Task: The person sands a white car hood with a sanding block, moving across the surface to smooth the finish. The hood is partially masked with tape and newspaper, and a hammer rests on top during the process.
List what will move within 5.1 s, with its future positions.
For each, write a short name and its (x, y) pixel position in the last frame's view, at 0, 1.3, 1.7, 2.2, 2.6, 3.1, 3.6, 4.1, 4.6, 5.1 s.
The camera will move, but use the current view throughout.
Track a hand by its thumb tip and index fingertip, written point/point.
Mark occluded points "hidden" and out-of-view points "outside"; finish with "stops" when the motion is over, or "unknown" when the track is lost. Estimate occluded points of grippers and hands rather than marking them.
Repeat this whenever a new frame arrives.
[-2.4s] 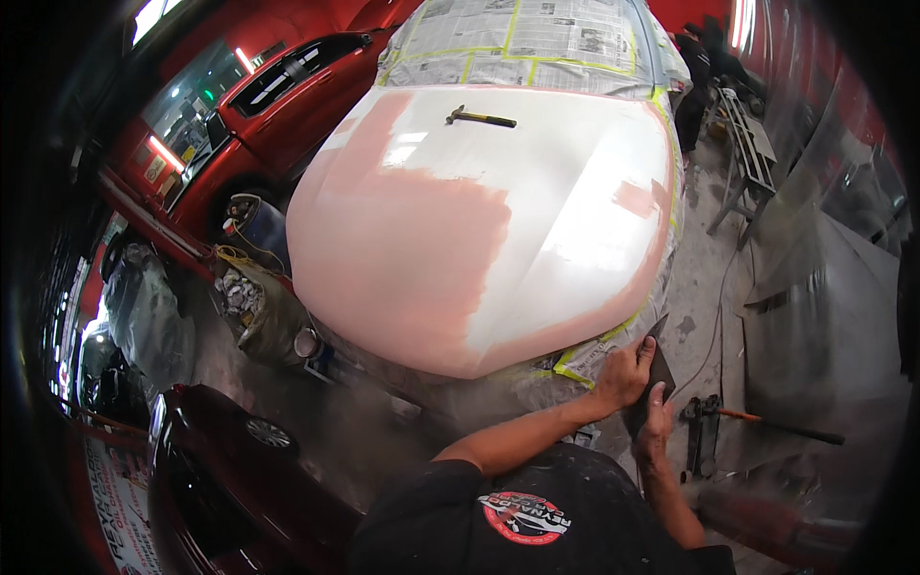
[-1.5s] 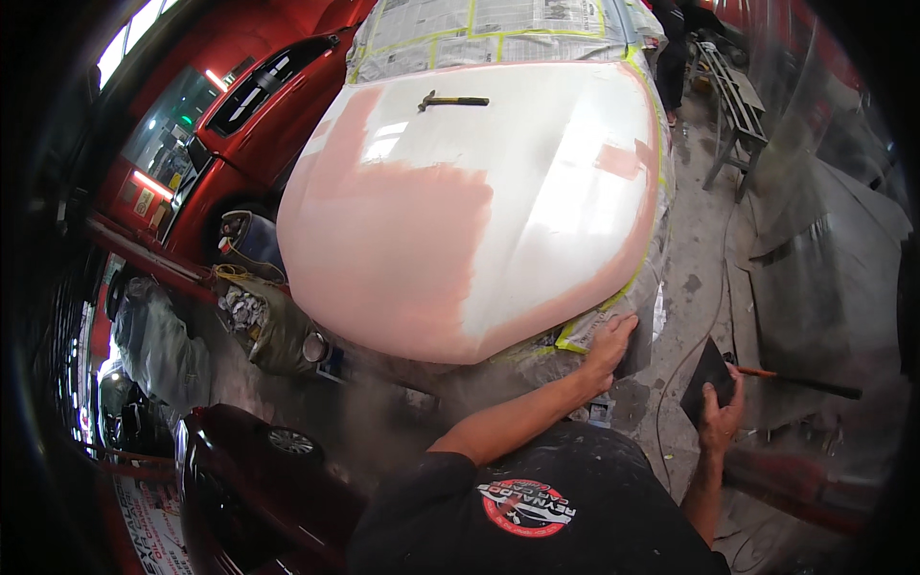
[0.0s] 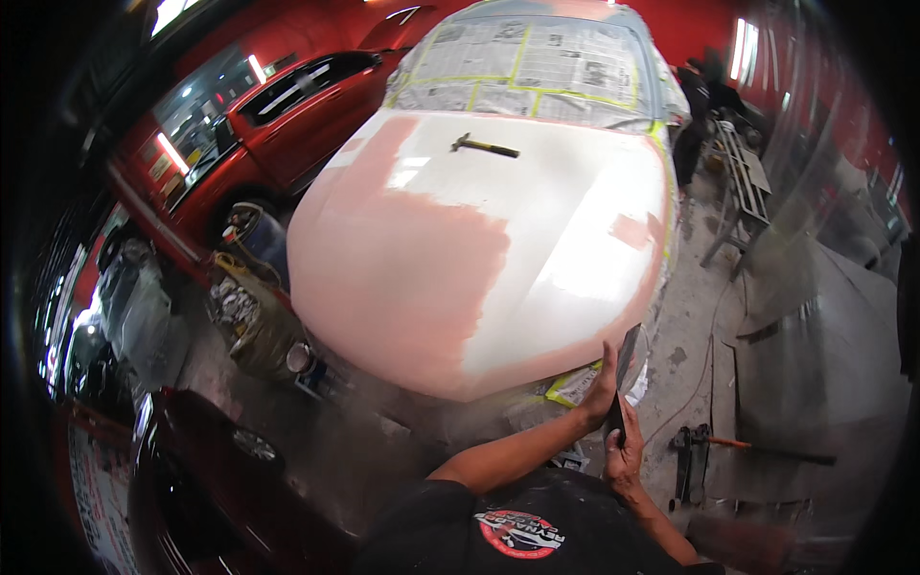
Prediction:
flat metal putty spreader: (627, 359) (611, 383) (635, 403) (615, 436) (638, 375) (660, 393) (657, 385) (632, 390) (647, 376) (643, 387)
flat metal putty spreader: (618, 417) (666, 447) (646, 420) (654, 408) (630, 407) (674, 389) (693, 407) (686, 429) (638, 420) (681, 408)
left hand: (616, 352)/(641, 369) (622, 374)/(621, 367) (640, 381)/(654, 382) (628, 404)/(636, 396) (634, 368)/(642, 372) (664, 392)/(666, 379) (656, 421)/(663, 382) (628, 369)/(628, 362) (639, 358)/(662, 370) (634, 376)/(646, 370)
right hand: (620, 423)/(625, 391) (670, 442)/(675, 435) (627, 434)/(649, 403) (665, 400)/(677, 385) (625, 418)/(651, 387) (673, 398)/(670, 382) (688, 391)/(671, 385) (692, 430)/(694, 425) (630, 438)/(642, 403) (700, 393)/(697, 384)

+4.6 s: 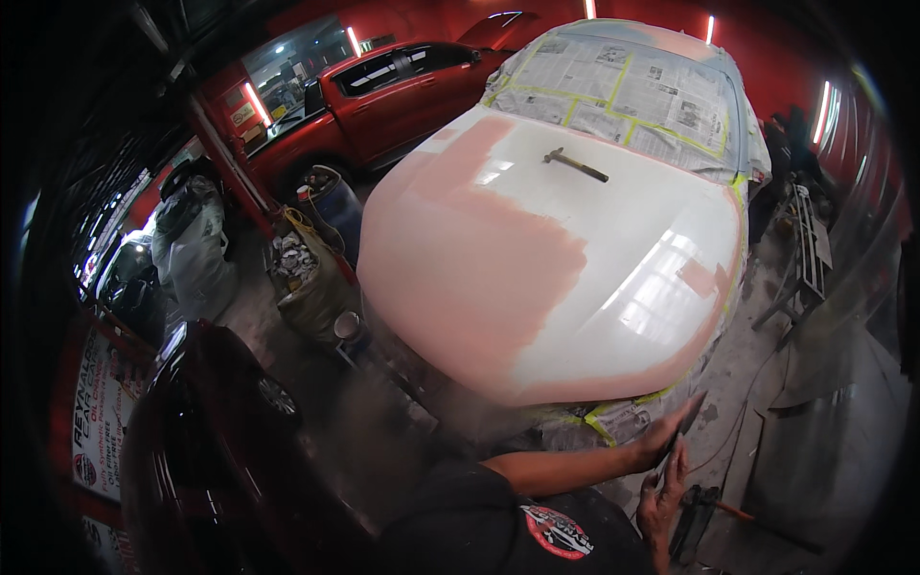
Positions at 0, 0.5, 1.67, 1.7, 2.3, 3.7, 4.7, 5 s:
flat metal putty spreader: (687, 420) (680, 429) (690, 415) (684, 416) (661, 430) (668, 412) (674, 387) (680, 448)
flat metal putty spreader: (670, 459) (708, 458) (671, 469) (675, 468) (688, 494) (666, 443) (686, 431) (660, 455)
left hand: (684, 400)/(702, 417) (676, 416)/(687, 414) (691, 426)/(689, 422) (688, 428)/(688, 417) (665, 410)/(661, 409) (667, 405)/(677, 411) (674, 411)/(669, 389) (673, 470)/(694, 435)
right hand: (658, 475)/(678, 443) (730, 447)/(728, 439) (703, 460)/(699, 452) (704, 458)/(695, 450) (702, 490)/(705, 488) (669, 447)/(692, 427) (704, 435)/(695, 425) (687, 437)/(663, 438)

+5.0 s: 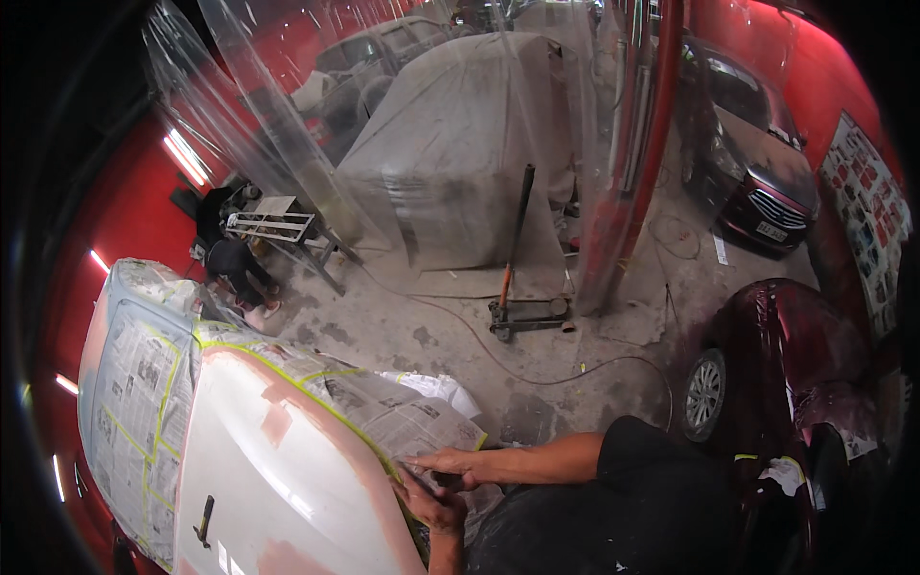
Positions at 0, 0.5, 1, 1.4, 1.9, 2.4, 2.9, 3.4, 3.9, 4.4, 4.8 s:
flat metal putty spreader: (414, 486) (401, 459) (432, 437) (435, 450) (455, 448) (397, 435) (374, 475) (395, 470) (403, 472) (404, 458) (384, 458)
flat metal putty spreader: (436, 476) (431, 428) (402, 419) (404, 426) (421, 415) (421, 423) (411, 475) (419, 467) (407, 450) (415, 439) (428, 468)
left hand: (437, 488)/(400, 470) (414, 467)/(384, 449) (457, 454)/(415, 426) (441, 458)/(406, 436) (466, 459)/(427, 435) (400, 437)/(396, 425) (381, 479)/(389, 460) (395, 482)/(412, 473) (396, 476)/(422, 471) (410, 471)/(424, 465) (396, 461)/(409, 460)
right hand: (410, 457)/(419, 474) (442, 445)/(420, 410) (433, 387)/(386, 406) (430, 404)/(391, 418) (434, 379)/(393, 405) (424, 414)/(403, 419) (418, 491)/(390, 449) (409, 472)/(398, 459) (414, 462)/(400, 439) (420, 447)/(401, 439) (435, 469)/(405, 447)

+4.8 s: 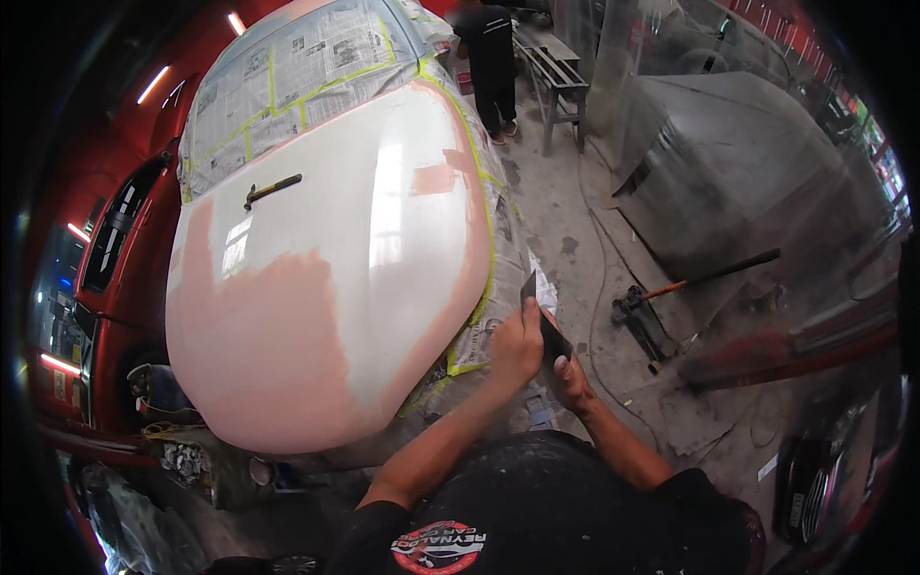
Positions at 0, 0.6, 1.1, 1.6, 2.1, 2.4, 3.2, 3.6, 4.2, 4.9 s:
flat metal putty spreader: (529, 299) (507, 320) (555, 326) (577, 322) (583, 317) (540, 288) (512, 316) (509, 322) (495, 318) (466, 306)
flat metal putty spreader: (553, 345) (569, 322) (566, 334) (593, 318) (568, 295) (566, 331) (501, 388) (495, 385) (482, 368) (483, 344)
left hand: (541, 312)/(540, 322) (509, 316)/(509, 316) (562, 348)/(552, 322) (583, 335)/(578, 289) (588, 335)/(581, 293) (549, 299)/(540, 277) (493, 299)/(530, 287) (487, 307)/(526, 292) (465, 317)/(505, 302) (443, 310)/(480, 290)
right hand: (569, 354)/(548, 310) (590, 311)/(582, 298) (570, 331)/(567, 301) (615, 314)/(575, 285) (604, 308)/(570, 287) (576, 327)/(556, 301) (522, 421)/(493, 373) (508, 420)/(483, 372) (488, 382)/(480, 338) (486, 390)/(477, 332)

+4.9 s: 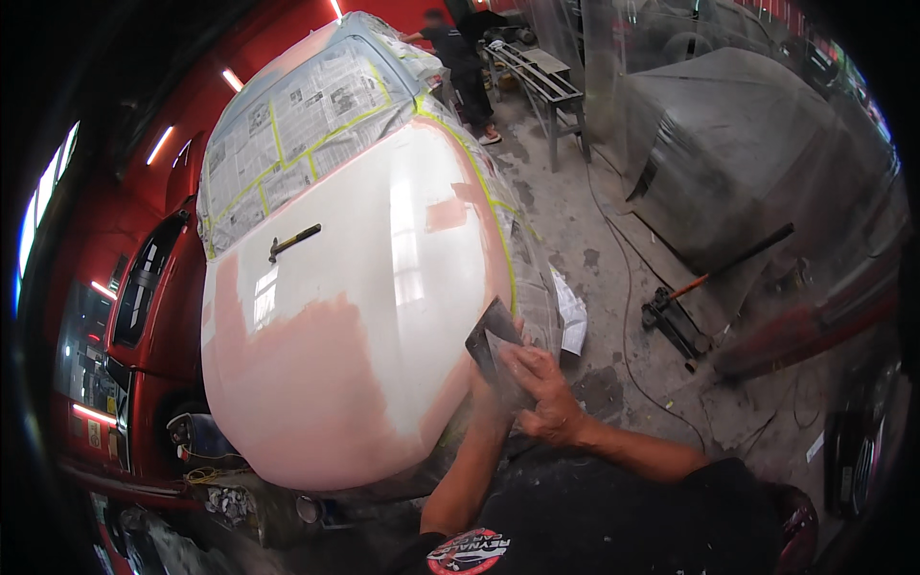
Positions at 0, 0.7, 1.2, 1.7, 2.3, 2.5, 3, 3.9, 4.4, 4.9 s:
flat metal putty spreader: (489, 333) (497, 342) (512, 358) (503, 321) (493, 349) (498, 349) (511, 378) (502, 333) (506, 327) (565, 353)
flat metal putty spreader: (507, 368) (517, 354) (545, 349) (514, 358) (498, 416) (489, 405) (523, 340) (516, 351) (540, 359) (585, 368)
left hand: (466, 340)/(500, 317) (471, 347)/(507, 320) (486, 347)/(515, 333) (438, 348)/(490, 327) (443, 334)/(508, 313) (434, 349)/(505, 318) (496, 370)/(516, 343) (478, 348)/(519, 327) (516, 335)/(505, 321) (579, 364)/(558, 328)
right hand: (516, 411)/(500, 357) (506, 375)/(506, 332) (547, 316)/(535, 313) (528, 399)/(498, 352) (527, 444)/(481, 413) (505, 421)/(473, 384) (520, 328)/(523, 309) (509, 375)/(504, 335) (544, 352)/(533, 349) (583, 354)/(570, 366)

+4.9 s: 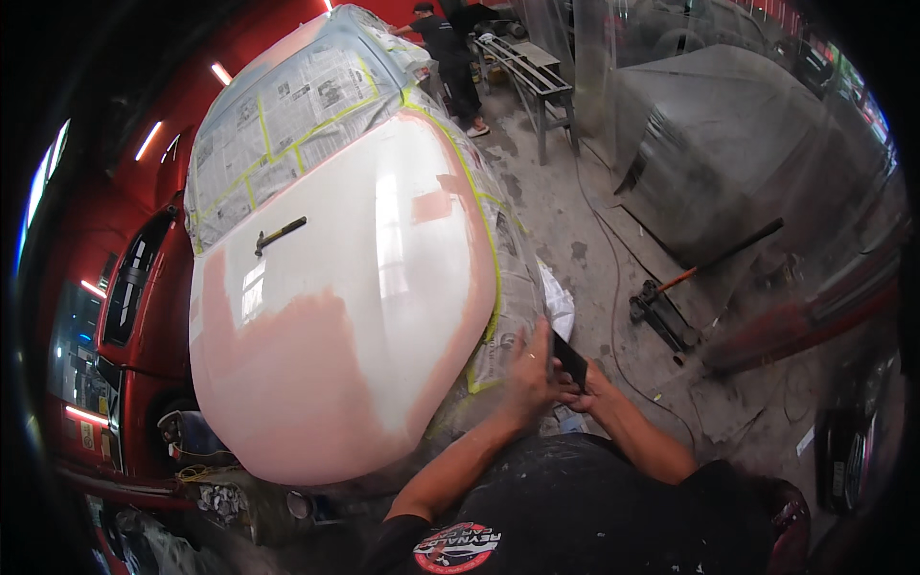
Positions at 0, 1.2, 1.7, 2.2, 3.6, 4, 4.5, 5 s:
flat metal putty spreader: (548, 345) (514, 363) (523, 368) (556, 361) (633, 327) (630, 356) (614, 331) (604, 330)
flat metal putty spreader: (569, 361) (598, 363) (611, 346) (628, 345) (622, 297) (618, 313) (605, 307) (610, 306)
left hand: (562, 356)/(541, 320) (516, 350)/(515, 341) (518, 355)/(514, 350) (559, 375)/(562, 334) (636, 358)/(631, 309) (623, 345)/(617, 303) (611, 351)/(605, 317) (599, 336)/(593, 311)
right hand: (567, 347)/(554, 359) (608, 373)/(596, 352) (615, 356)/(615, 342) (628, 332)/(620, 332) (663, 301)/(627, 275) (647, 314)/(609, 293) (641, 294)/(602, 296) (604, 315)/(592, 302)

